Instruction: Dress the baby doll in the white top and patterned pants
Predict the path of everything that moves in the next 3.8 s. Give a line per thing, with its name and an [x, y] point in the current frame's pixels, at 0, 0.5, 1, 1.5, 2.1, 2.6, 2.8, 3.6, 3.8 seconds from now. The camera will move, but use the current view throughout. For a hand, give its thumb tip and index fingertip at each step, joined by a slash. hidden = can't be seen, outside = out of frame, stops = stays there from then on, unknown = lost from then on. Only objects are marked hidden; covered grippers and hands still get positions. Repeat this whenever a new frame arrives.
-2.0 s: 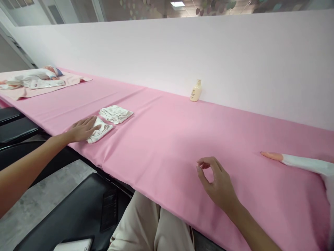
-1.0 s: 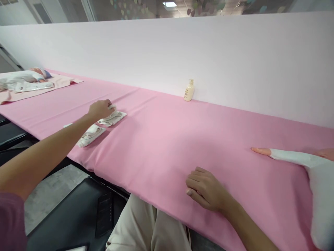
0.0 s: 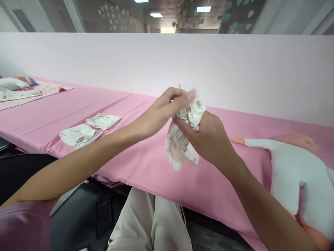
white patterned baby top: [184, 132] [202, 157] [184, 140] [184, 143] [181, 138] [179, 139] [178, 140] [184, 141] [184, 141]
left hand: [191, 97]/[187, 101] [195, 131]/[194, 129] [175, 116]/[171, 113] [197, 138]/[193, 132] [181, 115]/[173, 117] [157, 119]/[155, 119] [166, 123]/[165, 120] [152, 119]/[149, 120] [152, 119]/[148, 118]
right hand: [176, 117]/[178, 116] [210, 138]/[201, 135] [202, 123]/[207, 121] [196, 132]/[198, 135] [194, 134]/[194, 132] [188, 134]/[187, 129] [179, 132]/[179, 130] unknown

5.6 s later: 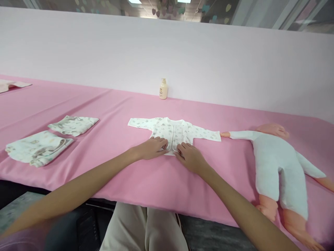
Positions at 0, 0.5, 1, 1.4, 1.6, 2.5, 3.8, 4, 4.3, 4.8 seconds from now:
white patterned baby top: [173, 135] [172, 139] [170, 139] [173, 141] [174, 143] [171, 141] [171, 137] [168, 136] [167, 140] [164, 139]
left hand: [168, 151]/[163, 150] [134, 132]/[131, 137] [148, 126]/[147, 125] [182, 132]/[182, 130] [189, 131]/[191, 123] [185, 117]/[183, 117] [148, 126]/[146, 123] [138, 132]/[135, 132] [139, 133]/[132, 134] [141, 131]/[139, 130]
right hand: [175, 152]/[180, 155] [215, 145]/[221, 152] [200, 146]/[203, 144] [199, 141]/[199, 141] [203, 136]/[202, 137] [194, 143]/[193, 135] [191, 142]/[189, 140] [180, 136]/[179, 135] [161, 119]/[162, 117] [166, 119]/[164, 116]

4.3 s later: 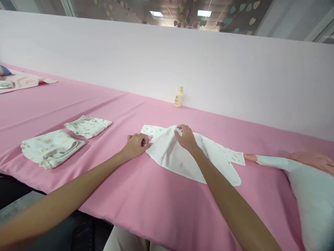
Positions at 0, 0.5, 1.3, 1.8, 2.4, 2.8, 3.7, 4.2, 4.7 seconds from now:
left hand: [152, 143]/[145, 144] [154, 142]/[152, 140] [148, 142]/[147, 141] [148, 144]/[146, 143] [149, 143]/[152, 140] [150, 143]/[152, 138] [158, 158]/[167, 153] [180, 140]/[181, 132] [182, 140]/[181, 130]
right hand: [176, 130]/[177, 128] [181, 130]/[178, 127] [177, 130]/[176, 129] [180, 131]/[177, 130] [174, 131]/[174, 129] [178, 130]/[177, 128] [180, 130]/[181, 128] [197, 140]/[198, 132] [200, 143]/[203, 133]

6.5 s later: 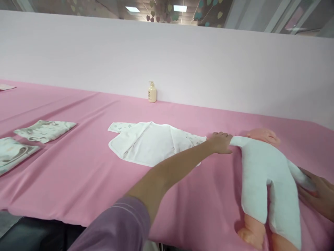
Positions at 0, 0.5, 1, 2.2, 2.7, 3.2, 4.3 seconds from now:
baby doll: [268, 169] [288, 166] [185, 133] [146, 135] [148, 136] [151, 136] [158, 141]
left hand: [232, 149]/[231, 139] [245, 135]/[240, 131] [167, 113]/[165, 108] [139, 122]/[138, 115] [126, 124]/[120, 107] [144, 131]/[139, 130] [131, 120]/[130, 122]

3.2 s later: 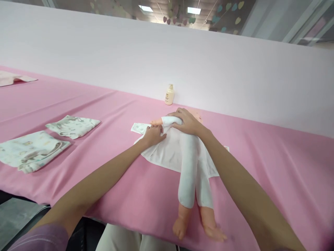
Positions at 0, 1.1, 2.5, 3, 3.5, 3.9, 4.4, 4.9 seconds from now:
white patterned baby top: [170, 149] [166, 148] [167, 148] [162, 146] [188, 156] [190, 158] stops
baby doll: [190, 145] [188, 148] [189, 146] [186, 144] [172, 142] stops
left hand: [166, 135]/[162, 133] [154, 123]/[153, 125] [163, 124]/[160, 123] [166, 122]/[165, 122] [169, 120]/[167, 121] [153, 127]/[153, 123] [143, 132]/[143, 128] [158, 128]/[160, 122]
right hand: [173, 123]/[167, 117] [174, 126]/[170, 124] [208, 137]/[204, 127] [204, 140]/[201, 131] [190, 137]/[189, 128] [192, 142]/[194, 135] [200, 150]/[200, 142] [206, 145]/[207, 138]

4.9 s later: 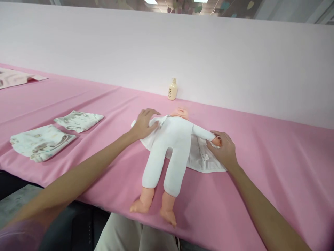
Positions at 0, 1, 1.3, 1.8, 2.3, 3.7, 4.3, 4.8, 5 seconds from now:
white patterned baby top: [194, 152] [195, 154] [196, 153] [198, 153] [199, 152] [199, 150] [198, 146] [196, 144] [196, 144]
left hand: [159, 122]/[161, 116] [211, 130]/[216, 121] [214, 134]/[212, 129] [206, 141]/[204, 138] [206, 141]/[205, 138] [196, 128]/[201, 127] [192, 120]/[194, 122] [157, 122]/[154, 121] [161, 125]/[160, 123]
right hand: [208, 140]/[211, 133] [199, 139]/[205, 142] [208, 135]/[207, 139] [212, 136]/[214, 142] [212, 136]/[217, 141] [200, 135]/[205, 138] [197, 142]/[205, 148] unknown

